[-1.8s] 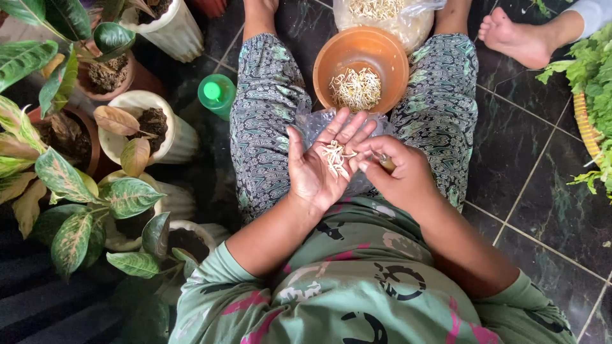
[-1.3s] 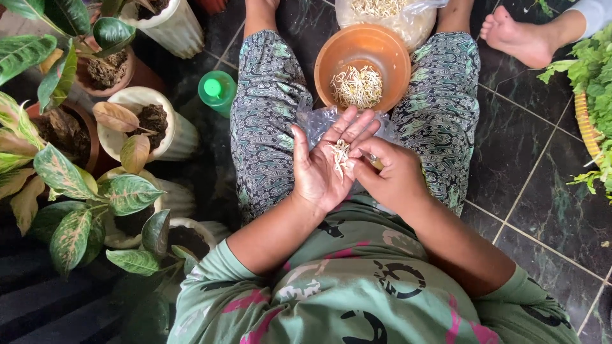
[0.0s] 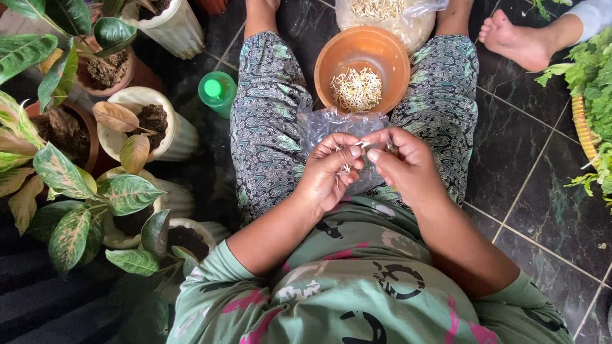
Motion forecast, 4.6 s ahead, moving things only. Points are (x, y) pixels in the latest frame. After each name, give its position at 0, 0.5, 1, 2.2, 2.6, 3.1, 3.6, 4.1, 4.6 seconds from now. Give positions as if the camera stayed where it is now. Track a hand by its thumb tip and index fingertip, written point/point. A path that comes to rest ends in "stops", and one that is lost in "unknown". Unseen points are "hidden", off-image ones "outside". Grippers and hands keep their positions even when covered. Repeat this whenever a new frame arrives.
small wooden-handled knife: (391, 148) hidden hidden hidden (416, 100) hidden hidden hidden hidden
left hand: (358, 150)/(355, 143) (356, 149)/(351, 141) (350, 146)/(346, 139) (339, 139)/(363, 139) (355, 152)/(361, 142) (356, 150)/(354, 142) (356, 149)/(356, 148) (352, 142)/(355, 144) (360, 153)/(360, 154)
right hand: (370, 154)/(367, 140) (373, 154)/(366, 140) (376, 155)/(364, 136) (375, 150)/(373, 148) (405, 103)/(400, 82) (372, 158)/(363, 146) (377, 151)/(371, 139) (377, 158)/(369, 141) (375, 155)/(367, 142)

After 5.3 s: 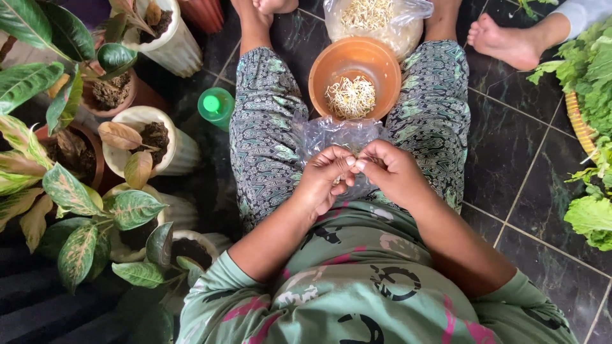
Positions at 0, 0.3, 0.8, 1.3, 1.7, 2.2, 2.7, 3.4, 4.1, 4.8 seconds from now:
handful of bean sprouts: (338, 179) (332, 164) (336, 164) (340, 172) (334, 172) (332, 163) (331, 164) (327, 168) (273, 161) (269, 163)
small wooden-handled knife: hidden hidden (379, 155) (385, 147) hidden hidden hidden hidden (427, 162) (421, 153)
left hand: (353, 159)/(351, 160) (310, 136)/(344, 139) (274, 141)/(347, 122) (324, 143)/(357, 135) (344, 153)/(339, 151) (350, 155)/(343, 155) (336, 146)/(332, 147) (329, 145)/(336, 150) (270, 141)/(276, 149) (267, 142)/(275, 150)
right hand: (360, 163)/(358, 161) (372, 128)/(373, 124) (363, 150)/(348, 132) (370, 146)/(361, 140) (364, 154)/(352, 141) (370, 164)/(361, 151) (371, 176)/(364, 157) (372, 120)/(370, 118) (423, 148)/(411, 141) (419, 140)/(406, 133)

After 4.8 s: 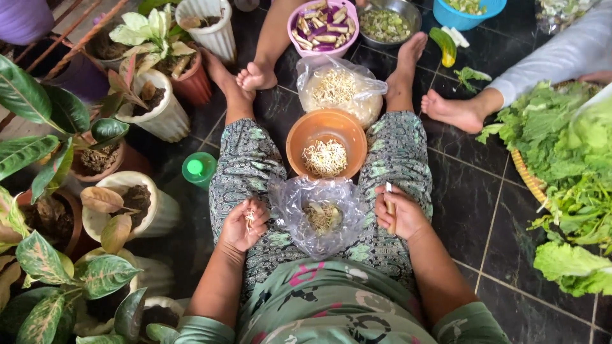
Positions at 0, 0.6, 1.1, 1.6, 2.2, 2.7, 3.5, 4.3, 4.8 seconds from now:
handful of bean sprouts: (249, 220) (312, 215) (303, 206) (308, 209) (304, 205) (304, 206) (307, 220) (319, 232) (304, 223)
small wooden-handled knife: (390, 206) (381, 200) (354, 206) (352, 208) (342, 211) (340, 210) hidden hidden hidden
left hand: (247, 200)/(254, 207) (316, 194)/(330, 192) (266, 182)/(311, 170) (261, 183)/(315, 167) (256, 181)/(310, 164) (257, 182)/(311, 163) (317, 199)/(317, 195) (330, 207)/(330, 206) (308, 199)/(310, 197)
right hand: (387, 195)/(374, 188) (382, 188)/(367, 176) (334, 211)/(330, 197) (329, 209)/(327, 200) (325, 210)/(318, 201) (322, 211)/(319, 203) (335, 200)/(327, 189) (345, 201)/(336, 191) (348, 206)/(343, 211)

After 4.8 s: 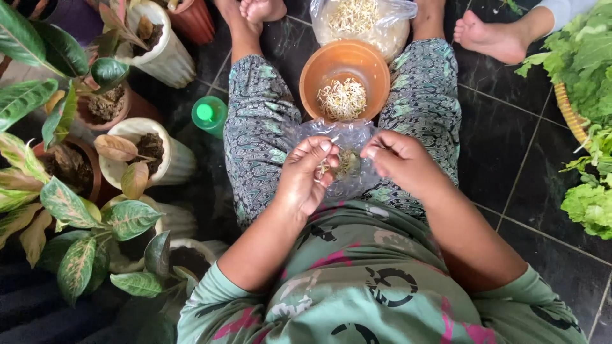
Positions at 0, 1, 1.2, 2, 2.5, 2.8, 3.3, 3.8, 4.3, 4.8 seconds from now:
handful of bean sprouts: (322, 169) (318, 162) (320, 162) (334, 179) (329, 183) (332, 186) (323, 180) (317, 178) (324, 182) (309, 164)
left hand: (327, 143)/(329, 141) (264, 142)/(323, 118) (267, 143)/(324, 120) (341, 160)/(340, 158) (342, 164)/(341, 165) (347, 169)/(346, 168) (334, 158)/(337, 155) (325, 154)/(327, 152) (335, 157)/(336, 153) (252, 145)/(314, 121)
right hand: (370, 150)/(365, 155) (337, 179)/(331, 170) (337, 177)/(335, 174) (353, 165)/(349, 163) (359, 169)/(347, 154) (362, 157)/(353, 144) (349, 167)/(346, 166) (347, 170)/(341, 168) (341, 166)/(339, 161) (349, 122)/(348, 107)

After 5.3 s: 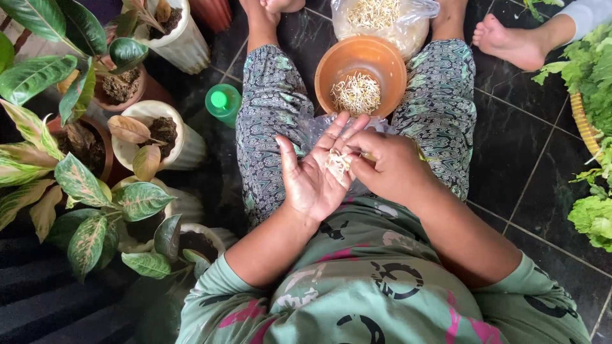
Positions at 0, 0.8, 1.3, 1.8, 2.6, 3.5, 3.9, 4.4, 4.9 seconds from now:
handful of bean sprouts: (338, 162) (338, 170) (333, 172) (323, 158) (329, 158) (322, 151) (333, 152) (337, 165) (333, 167)
small wooden-handled knife: hidden (380, 145) hidden hidden (364, 177) (396, 134) (371, 158) (384, 149) hidden
left hand: (274, 135)/(348, 112) (345, 153)/(346, 144) (341, 147)/(339, 145) (348, 157)/(344, 152) (351, 166)/(348, 157) (261, 136)/(329, 111) (269, 141)/(340, 111) (332, 149)/(343, 134) (336, 148)/(339, 142)
right hand: (352, 161)/(348, 150) (359, 150)/(358, 144) (358, 153)/(348, 132) (356, 156)/(350, 143) (357, 150)/(347, 156) (395, 112)/(370, 103) (348, 162)/(347, 145) (359, 152)/(357, 147) (372, 156)/(361, 143)

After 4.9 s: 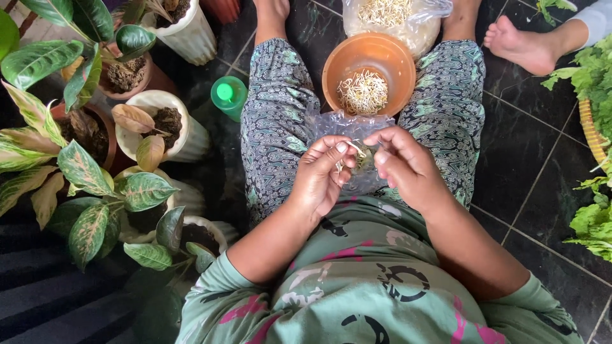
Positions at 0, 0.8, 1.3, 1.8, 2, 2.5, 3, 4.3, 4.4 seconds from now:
handful of bean sprouts: (339, 164) (333, 157) (330, 156) (330, 155) (328, 159) (335, 157) (336, 159) (343, 170) (346, 171)
left hand: (344, 145)/(347, 140) (359, 159)/(350, 146) (351, 153)/(346, 142) (349, 151)/(345, 145) (320, 137)/(334, 131) (273, 137)/(342, 111) (276, 139)/(346, 113) (347, 147)/(352, 150) (352, 151)/(355, 150)
right hand: (380, 155)/(370, 141) (369, 166)/(358, 147) (377, 164)/(371, 141) (360, 162)/(357, 161) (380, 115)/(376, 121) (357, 161)/(349, 144) (350, 168)/(340, 155) (364, 152)/(366, 146) (365, 149)/(367, 144)

